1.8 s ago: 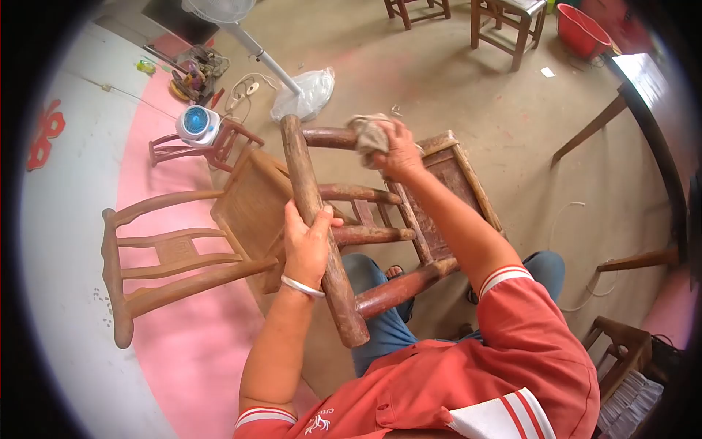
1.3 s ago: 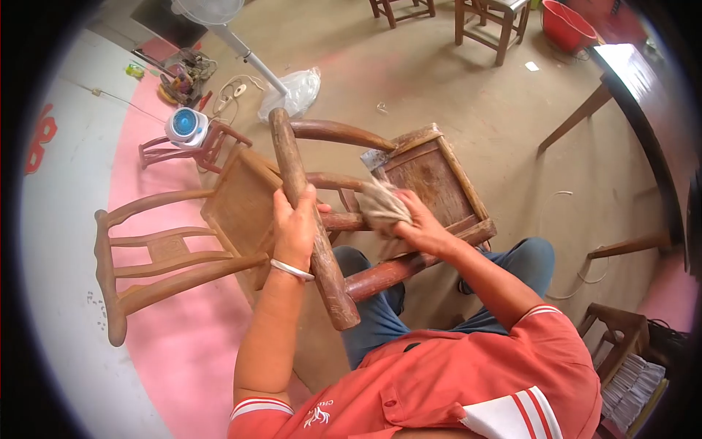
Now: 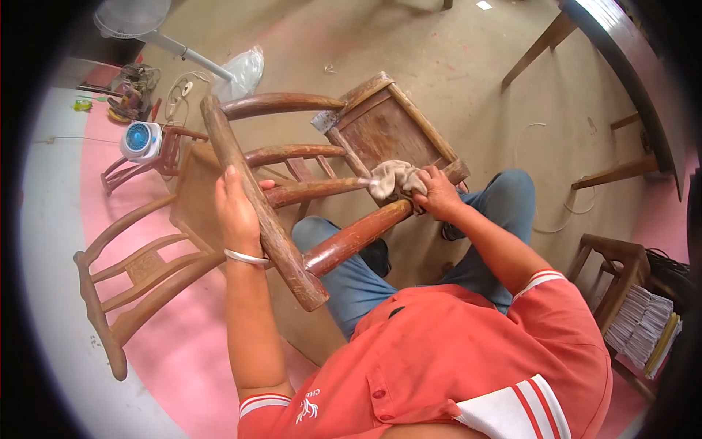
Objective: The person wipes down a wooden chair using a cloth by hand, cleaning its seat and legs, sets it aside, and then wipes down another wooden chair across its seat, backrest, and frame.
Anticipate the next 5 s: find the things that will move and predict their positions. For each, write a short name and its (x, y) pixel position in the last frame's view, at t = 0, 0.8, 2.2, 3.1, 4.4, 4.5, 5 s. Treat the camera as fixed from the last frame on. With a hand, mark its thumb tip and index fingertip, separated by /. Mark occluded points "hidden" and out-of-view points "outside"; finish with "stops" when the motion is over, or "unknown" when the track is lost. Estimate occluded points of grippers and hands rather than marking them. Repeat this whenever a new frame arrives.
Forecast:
worn dark red-brown wooden chair: (342, 184) (329, 171) (355, 186) (322, 172) (322, 183) (321, 183) (327, 183)
beige striped cloth: (395, 179) (378, 159) (438, 160) (377, 134) (260, 123) (309, 115) (390, 158)
left hand: (229, 164)/(247, 168) (228, 165)/(246, 167) (227, 161)/(247, 166) (254, 159)/(247, 161) (226, 155)/(246, 156) (222, 161)/(241, 162) (228, 158)/(246, 162)
right hand: (410, 194)/(408, 176) (389, 188)/(380, 171) (466, 150)/(472, 146) (372, 163)/(376, 148) (259, 140)/(252, 124) (248, 146)/(246, 123) (380, 186)/(378, 173)

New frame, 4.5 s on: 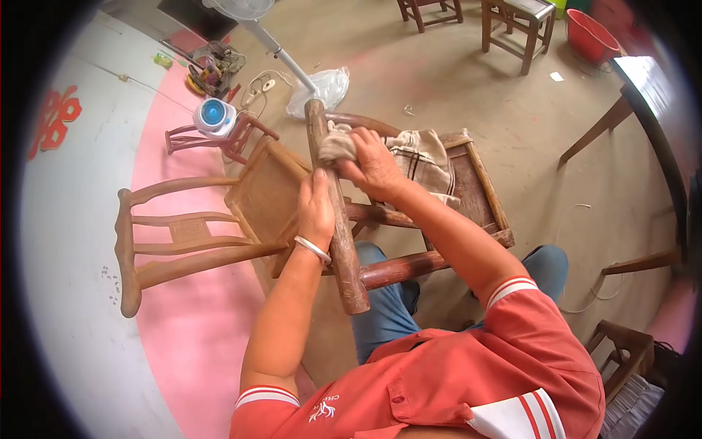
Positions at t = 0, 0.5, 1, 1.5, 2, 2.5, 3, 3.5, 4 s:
worn dark red-brown wooden chair: (395, 214) (399, 216) (390, 220) (394, 230) (405, 217) (393, 204) (408, 198) (412, 205) (409, 205)
beige striped cloth: (400, 154) (452, 209) (389, 188) (387, 167) (422, 182) (363, 76) (446, 200) (448, 223) (440, 197)
right hand: (342, 162)/(345, 142) (438, 231)/(439, 220) (395, 191)/(400, 173) (372, 182)/(370, 177) (423, 193)/(429, 195) (355, 111)/(359, 101) (460, 137)/(454, 120) (477, 230)/(477, 224) (442, 226)/(439, 203)

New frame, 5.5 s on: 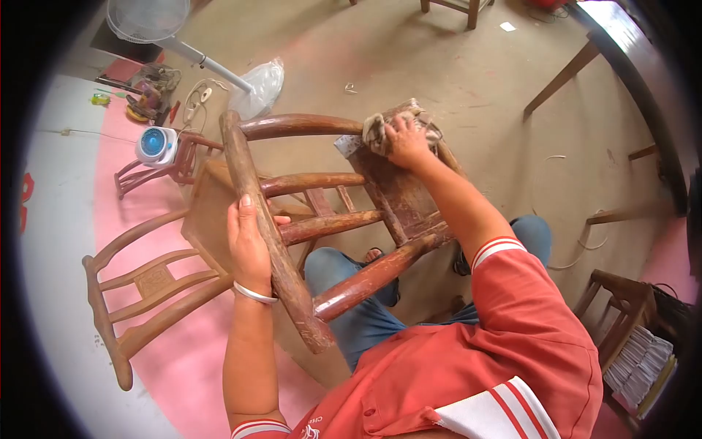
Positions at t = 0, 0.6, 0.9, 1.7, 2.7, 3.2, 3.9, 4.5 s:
worn dark red-brown wooden chair: (351, 217) (360, 244) (356, 229) (355, 223) (333, 245) (328, 237) (341, 238) (326, 234)
beige striped cloth: (389, 128) (404, 200) (427, 165) (335, 269) (423, 186) (297, 162) (284, 195) (323, 162)
left hand: (244, 195)/(261, 198) (269, 187)/(266, 192) (267, 170)/(259, 178) (261, 181)/(249, 181) (260, 182)/(249, 184) (235, 166)/(246, 182) (214, 170)/(249, 180) (220, 171)/(251, 184)
right hand: (391, 155)/(386, 125) (424, 222)/(422, 194) (447, 160)/(444, 137) (316, 331)/(305, 301) (432, 218)/(434, 203) (299, 174)/(297, 164) (258, 242)/(256, 232) (310, 165)/(315, 165)

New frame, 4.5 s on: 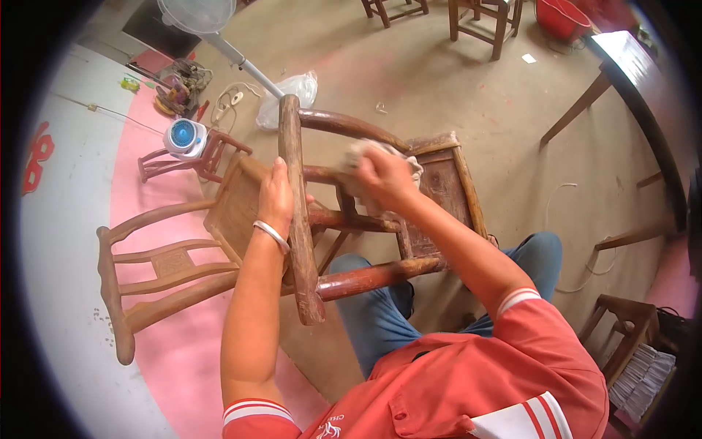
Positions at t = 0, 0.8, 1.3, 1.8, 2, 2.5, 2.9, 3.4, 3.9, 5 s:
worn dark red-brown wooden chair: (378, 219) (375, 211) (382, 261) (392, 337) (392, 337) (392, 337) (392, 337) (392, 337) (377, 272) (412, 264)
beige striped cloth: (373, 162) (397, 188) (407, 180) (418, 234) (396, 210) (364, 290) (421, 292) (330, 246) (330, 204) (322, 240)
left hand: (276, 156)/(301, 174) (277, 155)/(301, 172) (319, 159)/(304, 153) (351, 242)/(391, 206) (348, 217)/(352, 201) (318, 238)/(352, 212) (290, 256)/(330, 241) (234, 205)/(239, 202) (313, 165)/(273, 136) (285, 233)/(316, 218)
right hand: (361, 163)/(364, 165) (410, 183)/(413, 179) (435, 118)/(431, 123) (379, 97)/(376, 93) (481, 138)/(471, 134) (409, 275)/(413, 279) (537, 157)/(525, 199) (361, 162)/(364, 168) (390, 280)/(385, 242) (392, 282)/(397, 265)

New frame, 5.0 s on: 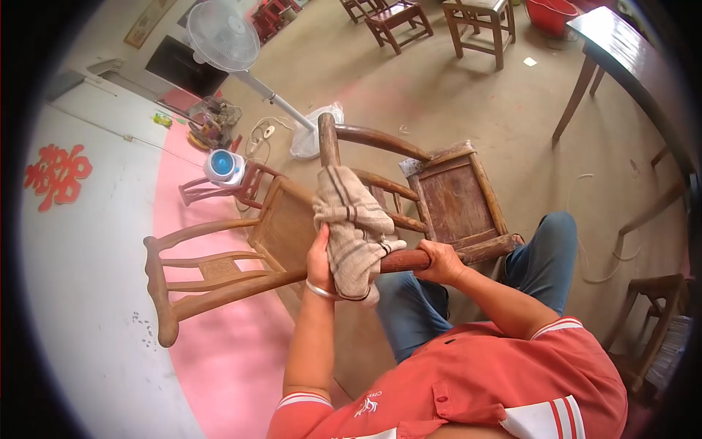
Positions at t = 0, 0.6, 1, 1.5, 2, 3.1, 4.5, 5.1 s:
worn dark red-brown wooden chair: (411, 214) (484, 174) (512, 160) (522, 156) (498, 155) (516, 161) (515, 176) (507, 173)
beige striped cloth: (353, 228) (459, 151) (476, 178) (501, 138) (465, 78) (414, 120) (428, 180) (450, 198)
left hand: (324, 222)/(348, 211) (467, 166)/(456, 148) (490, 168)/(484, 162) (489, 123)/(487, 126) (475, 58)/(482, 63) (412, 95)/(422, 91) (420, 174)/(422, 166) (455, 187)/(448, 178)
right hand: (417, 270)/(420, 254) (500, 214)/(512, 190) (562, 182)/(563, 184) (567, 184)/(568, 185) (545, 194)/(549, 198) (588, 178)/(585, 180) (585, 170)/(581, 171) (581, 178)/(578, 179)

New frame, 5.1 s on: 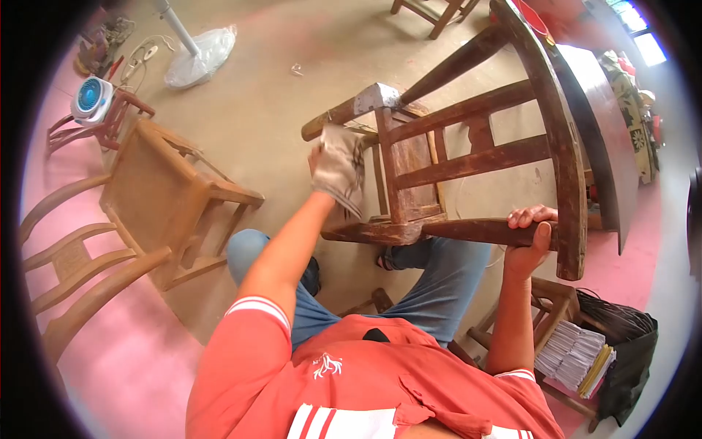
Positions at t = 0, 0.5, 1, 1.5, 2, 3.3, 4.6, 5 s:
worn dark red-brown wooden chair: (433, 165) (421, 166) (425, 168) (418, 172) (414, 175) (459, 163) (428, 156) (424, 153)
beige striped cloth: (341, 167) (349, 167) (330, 127) (363, 209) (310, 241) (389, 162) (371, 141) (276, 93)
left hand: (351, 155)/(344, 143) (356, 184)/(360, 174) (346, 150)/(334, 133) (362, 203)/(365, 198) (332, 245)/(317, 240) (375, 151)/(375, 140) (369, 151)/(369, 145) (301, 104)/(285, 96)
right hand: (547, 226)/(536, 218) (548, 226)/(537, 218) (546, 227)/(537, 220) (549, 225)/(537, 218) (550, 222)/(537, 216) (547, 221)/(538, 215) (561, 214)/(548, 210) (561, 216)/(547, 211)

